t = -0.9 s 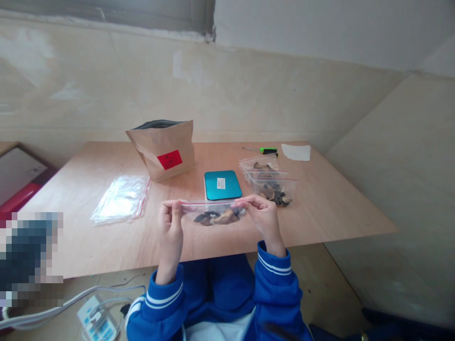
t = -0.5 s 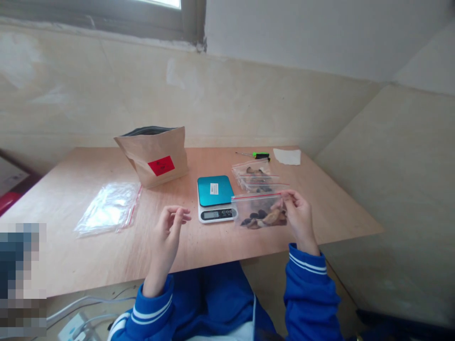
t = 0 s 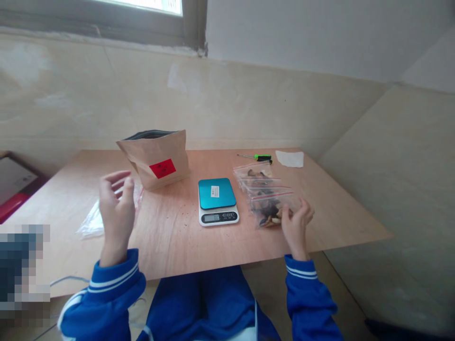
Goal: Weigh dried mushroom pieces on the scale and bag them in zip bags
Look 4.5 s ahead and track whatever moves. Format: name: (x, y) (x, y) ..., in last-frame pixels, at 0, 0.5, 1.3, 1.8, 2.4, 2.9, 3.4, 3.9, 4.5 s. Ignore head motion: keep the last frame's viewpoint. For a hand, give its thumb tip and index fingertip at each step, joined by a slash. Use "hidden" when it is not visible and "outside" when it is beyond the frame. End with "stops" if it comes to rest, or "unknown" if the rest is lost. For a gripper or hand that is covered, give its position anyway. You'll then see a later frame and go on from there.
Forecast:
brown paper pouch with red label: (158, 158) (160, 159) (169, 188) (175, 196) (175, 193) (173, 192) (172, 189) stops
handful of dried mushroom pieces: hidden hidden hidden hidden (181, 214) (196, 197) (216, 186) (216, 189) (213, 190)
left hand: (132, 178)/(129, 175) (132, 140)/(134, 143) (160, 205)/(160, 203) (176, 226)/(177, 222) (167, 218)/(167, 212) (165, 207)/(164, 204) (157, 202)/(156, 202) stops
right hand: (283, 205)/(296, 197) (268, 216)/(276, 205) (178, 209)/(180, 214) unknown

